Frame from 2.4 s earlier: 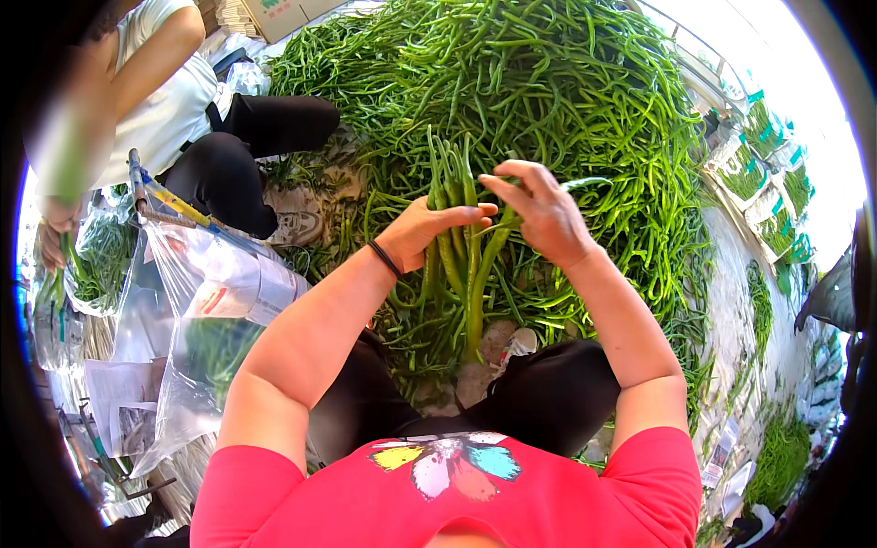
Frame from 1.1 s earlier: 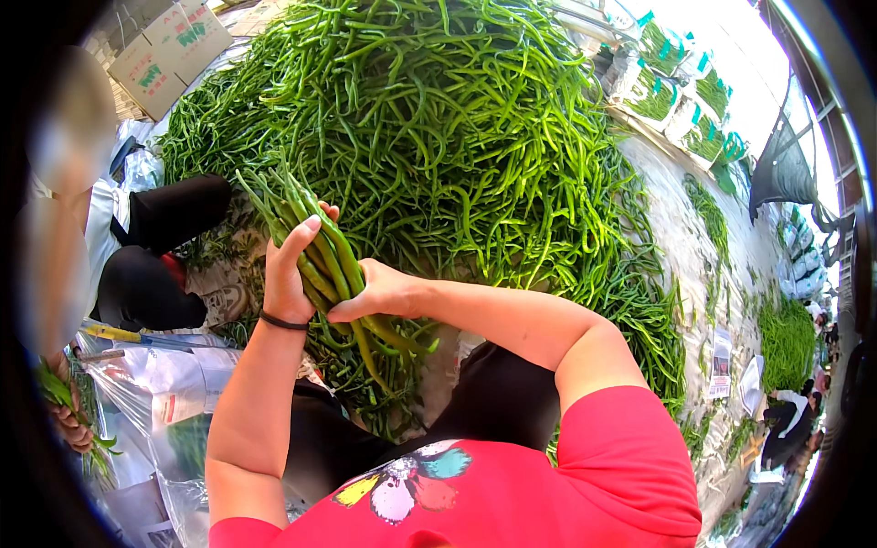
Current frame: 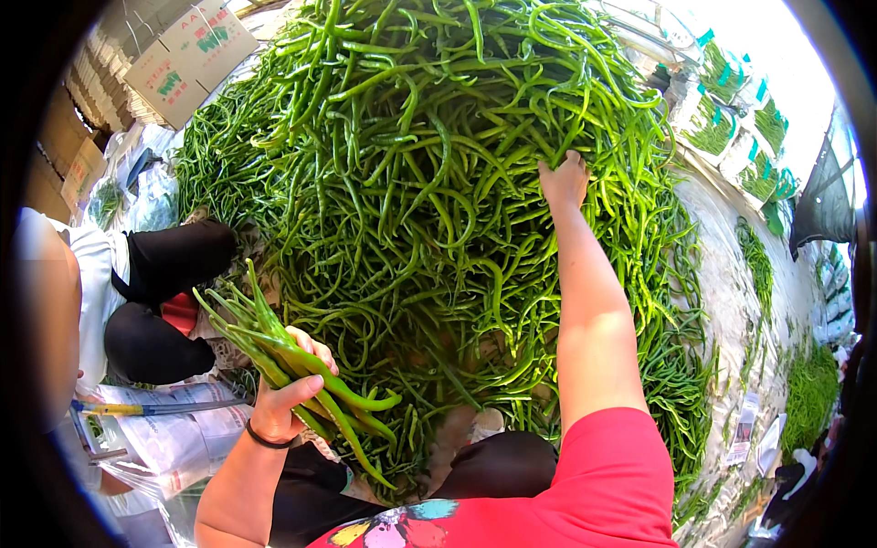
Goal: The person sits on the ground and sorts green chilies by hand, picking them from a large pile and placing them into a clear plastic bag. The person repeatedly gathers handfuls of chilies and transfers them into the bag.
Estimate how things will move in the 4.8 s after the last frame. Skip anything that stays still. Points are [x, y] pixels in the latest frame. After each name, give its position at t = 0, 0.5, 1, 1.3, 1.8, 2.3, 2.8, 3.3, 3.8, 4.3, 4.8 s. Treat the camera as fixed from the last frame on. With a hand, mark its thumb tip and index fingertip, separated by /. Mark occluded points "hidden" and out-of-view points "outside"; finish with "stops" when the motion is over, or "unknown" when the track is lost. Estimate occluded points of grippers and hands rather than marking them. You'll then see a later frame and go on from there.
bunch of thick light-green chilies: [295, 370] [286, 387] [277, 431] [268, 436] [265, 390] [264, 407] [346, 410] [353, 406] [321, 373] [302, 377] [293, 405]
left hand: [321, 385]/[304, 350] [315, 407]/[296, 367] [302, 447]/[288, 403] [296, 454]/[276, 409] [295, 416]/[274, 374] [304, 431]/[283, 388] [371, 455]/[371, 403] [378, 439]/[382, 392] [351, 401]/[338, 370] [337, 408]/[327, 378] [327, 436]/[317, 397]
right hand: [545, 162]/[568, 156] [579, 175]/[579, 190] [615, 312]/[611, 297] [658, 273]/[647, 275] [576, 148]/[585, 149] [549, 237]/[552, 240] [393, 418]/[391, 408] [463, 321]/[451, 317] [537, 157]/[533, 139] [509, 196]/[496, 186] [494, 276]/[482, 266]

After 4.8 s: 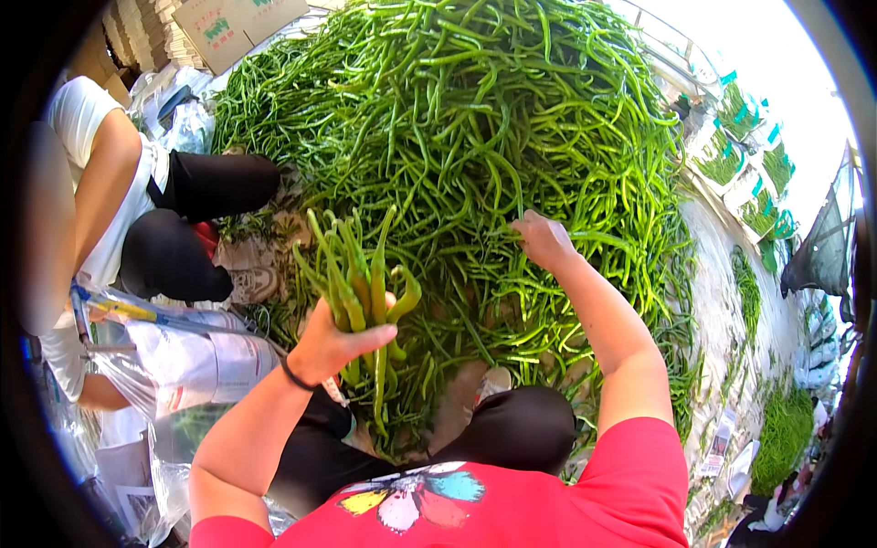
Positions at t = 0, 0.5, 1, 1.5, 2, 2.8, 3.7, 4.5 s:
bunch of thick light-green chilies: [360, 301] [342, 303] [344, 293] [359, 298] [368, 293] [358, 282] [353, 308] [356, 275]
left hand: [391, 333]/[384, 298] [373, 330]/[368, 296] [376, 330]/[365, 282] [387, 327]/[372, 285] [390, 318]/[374, 286] [386, 308]/[369, 268] [382, 339]/[367, 286] [385, 299]/[361, 269]
right hand: [527, 238]/[518, 228] [568, 209]/[570, 205] [504, 303]/[501, 296] [618, 242]/[612, 237] [522, 295]/[538, 304] [568, 235]/[576, 220] [624, 226]/[629, 225] [579, 245]/[572, 234]

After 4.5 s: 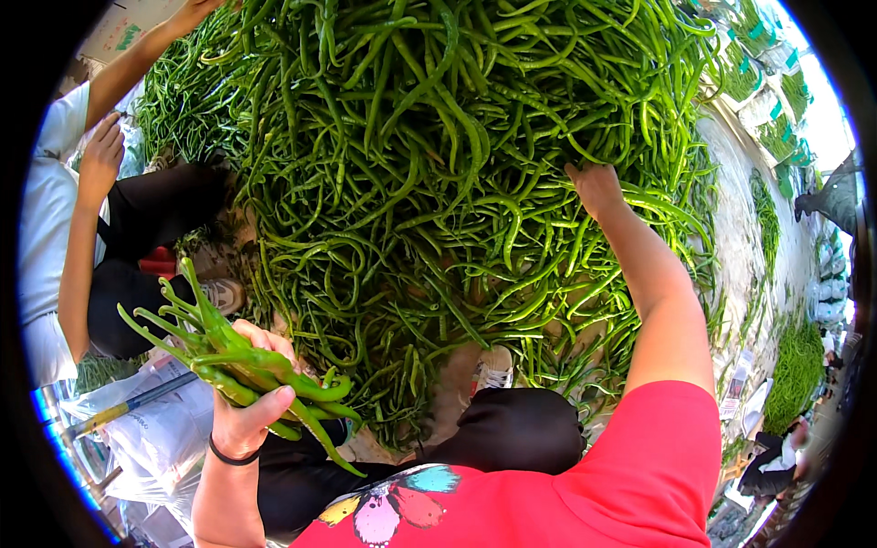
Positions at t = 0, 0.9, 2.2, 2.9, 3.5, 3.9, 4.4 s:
bunch of thick light-green chilies: [249, 370] [254, 418] [234, 424] [223, 415] [166, 487] outside outside
bunch of long slender green chilies: hidden [566, 288] [540, 271] [506, 279] [400, 340] [210, 472] [166, 482]
left hand: [292, 397]/[259, 348] [295, 448]/[266, 383] [286, 455]/[249, 394] [262, 446]/[245, 373] [141, 492]/[127, 455] unknown
right hand: [583, 182]/[573, 168] [504, 275]/[495, 248] [485, 276]/[482, 265] [499, 292]/[504, 265] [420, 273]/[384, 166] unknown

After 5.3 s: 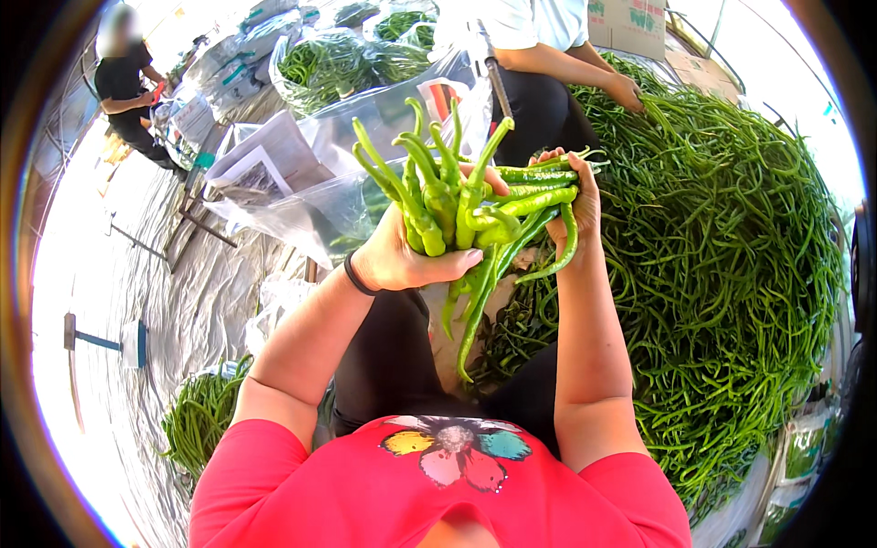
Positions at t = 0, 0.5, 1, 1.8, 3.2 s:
bunch of thick light-green chilies: [445, 208] [407, 226] [476, 249] [415, 214] [166, 300]
bunch of long slender green chilies: [534, 199] [542, 227] [543, 246] [526, 267] [530, 306]
left hand: [476, 257]/[490, 180] [439, 270]/[435, 225] [483, 294]/[501, 255] [431, 229]/[428, 184] [111, 275]/[125, 255]
right hand: [572, 153]/[566, 153] [592, 198]/[587, 194] [573, 214]/[560, 203] [560, 229]/[541, 213] [544, 249]/[543, 240]

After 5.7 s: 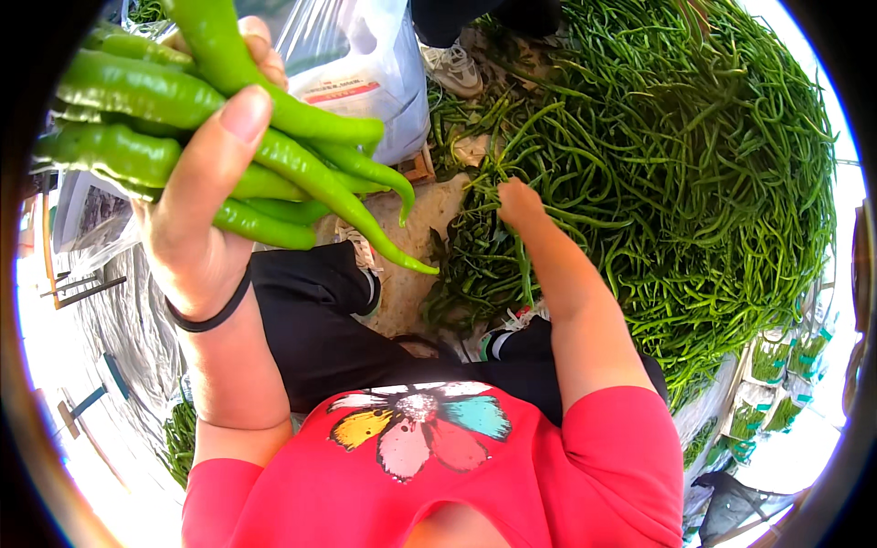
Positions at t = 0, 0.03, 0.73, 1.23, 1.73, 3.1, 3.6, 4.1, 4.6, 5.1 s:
bunch of thick light-green chilies: [206, 130] [210, 132] [224, 174] [267, 159] [275, 160] [127, 267] [143, 297] [137, 280] stops
bunch of long slender green chilies: [555, 219] [559, 217] [549, 208] [536, 207] [609, 169] hidden [184, 48] [249, 39] [259, 47] [221, 83]
folded newspaper sheet: [111, 171] [111, 171] [111, 171] [111, 171] [111, 171] [111, 171] [111, 171] [111, 171] [121, 220] [122, 225]
left hand: [211, 119]/[223, 33] [213, 118]/[224, 33] [146, 159]/[189, 53] [174, 132]/[248, 18] [291, 117]/[306, 27] [143, 253]/[121, 224] [156, 287]/[139, 275] [152, 267]/[140, 260] [155, 277]/[143, 273] [155, 273]/[145, 271]
right hand: [505, 206]/[507, 191] [508, 206]/[511, 188] [495, 210]/[487, 183] [508, 222]/[512, 194] [588, 155]/[599, 146] unknown

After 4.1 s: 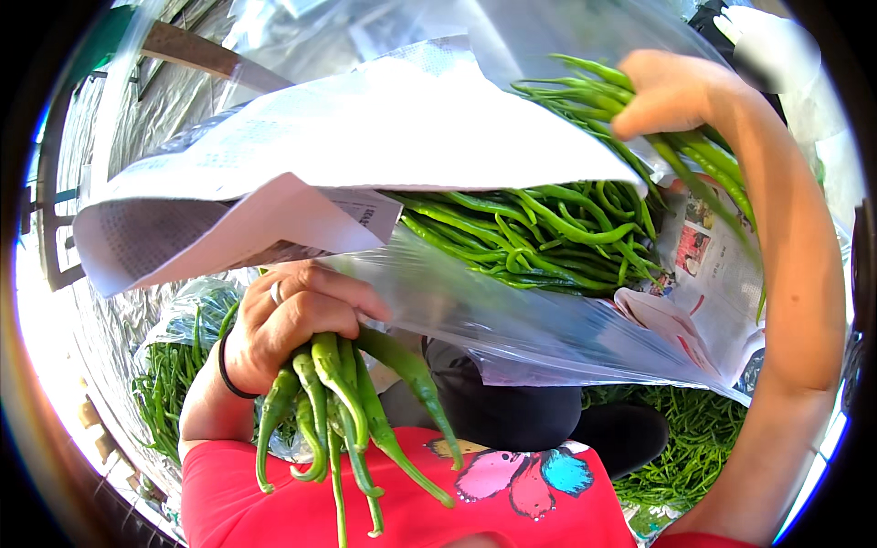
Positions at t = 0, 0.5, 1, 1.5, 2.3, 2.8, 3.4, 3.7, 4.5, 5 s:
bunch of thick light-green chilies: [329, 359] [325, 375] [321, 360] [319, 362] [316, 382] [308, 393] [306, 376] [315, 371] [309, 370] [282, 376]
bunch of long slender green chilies: [665, 130] [684, 191] [633, 168] [599, 151] hidden hidden [429, 198] [419, 197] hidden hidden
folded newspaper sheet: [329, 171] [298, 165] [293, 175] [309, 119] [298, 181] [328, 248] stops
left hand: [378, 354]/[353, 328] [376, 369]/[350, 352] [379, 363]/[348, 341] [371, 355]/[351, 340] [354, 375]/[342, 358] [347, 367]/[350, 346] [342, 368]/[330, 355] [357, 365]/[342, 347] [349, 356]/[336, 344] [340, 368]/[316, 358]
right hand: [638, 143]/[642, 122] [604, 204]/[610, 170] [550, 153]/[556, 135] [542, 150]/[546, 127] [360, 219]/[369, 186] [347, 225]/[356, 194] [435, 235]/[434, 162] [466, 228]/[455, 183] [423, 253]/[421, 199] [413, 257]/[418, 221]

